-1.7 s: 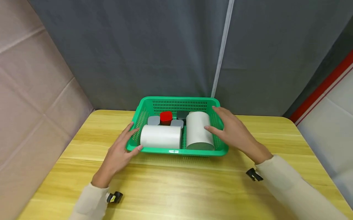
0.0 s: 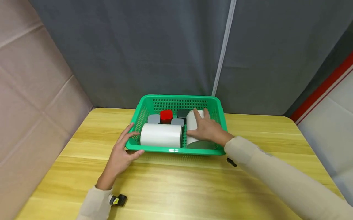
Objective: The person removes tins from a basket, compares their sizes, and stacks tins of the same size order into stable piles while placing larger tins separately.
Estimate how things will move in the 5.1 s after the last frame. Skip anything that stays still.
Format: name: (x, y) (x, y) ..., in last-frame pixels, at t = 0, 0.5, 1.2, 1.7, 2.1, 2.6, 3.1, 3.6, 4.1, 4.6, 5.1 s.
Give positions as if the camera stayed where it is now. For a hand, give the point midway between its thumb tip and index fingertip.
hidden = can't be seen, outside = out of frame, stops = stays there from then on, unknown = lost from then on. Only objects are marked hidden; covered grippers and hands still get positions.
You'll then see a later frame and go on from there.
large white cylindrical tin: (200, 130) (199, 129) (199, 129) (201, 128) (204, 126) (212, 116) (232, 109) (244, 106) (245, 107) (245, 111) (246, 112)
right hand: (191, 120) (189, 120) (189, 118) (191, 115) (194, 111) (203, 99) (224, 91) (236, 92) (238, 96) (238, 100) (241, 103)

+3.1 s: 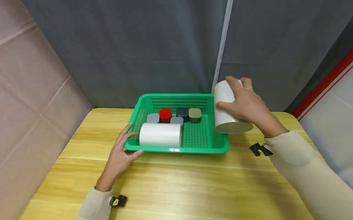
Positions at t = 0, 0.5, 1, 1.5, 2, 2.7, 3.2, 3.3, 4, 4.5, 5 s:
large white cylindrical tin: (232, 107) (243, 103) (245, 105) (245, 108) (246, 109) (251, 108) (251, 108) (252, 108) (254, 108) stops
right hand: (223, 88) (235, 89) (238, 93) (238, 97) (241, 100) (246, 101) (247, 102) (248, 102) (250, 104) (251, 104) (251, 101)

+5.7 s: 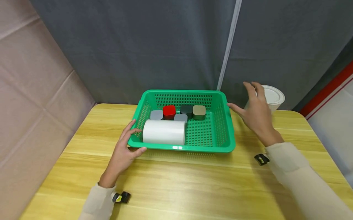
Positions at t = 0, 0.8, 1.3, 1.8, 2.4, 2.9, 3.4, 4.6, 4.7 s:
small gold square tin: (199, 112) (199, 112) (199, 112) (199, 112) (199, 113) (198, 118) (197, 120) (198, 115) (199, 113)
right hand: (238, 93) (214, 95) (201, 99) (197, 102) (195, 108) (197, 114) (197, 118) (196, 115) (196, 113)

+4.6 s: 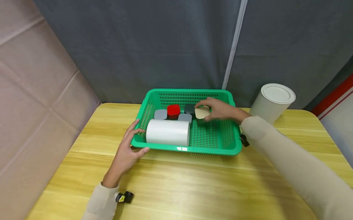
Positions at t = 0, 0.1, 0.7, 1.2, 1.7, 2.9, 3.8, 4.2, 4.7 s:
small gold square tin: (202, 114) (203, 112) (226, 105) (250, 109) (250, 121) (248, 129) (248, 129) (248, 129) hidden
right hand: (201, 114) (201, 112) (223, 104) (248, 108) (249, 121) (247, 128) (237, 102) (216, 94) (196, 90)

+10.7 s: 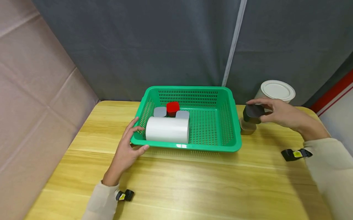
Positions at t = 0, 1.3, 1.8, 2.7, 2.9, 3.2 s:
right hand: (255, 112) (252, 118) (249, 109) (208, 90) (200, 92) (190, 96)

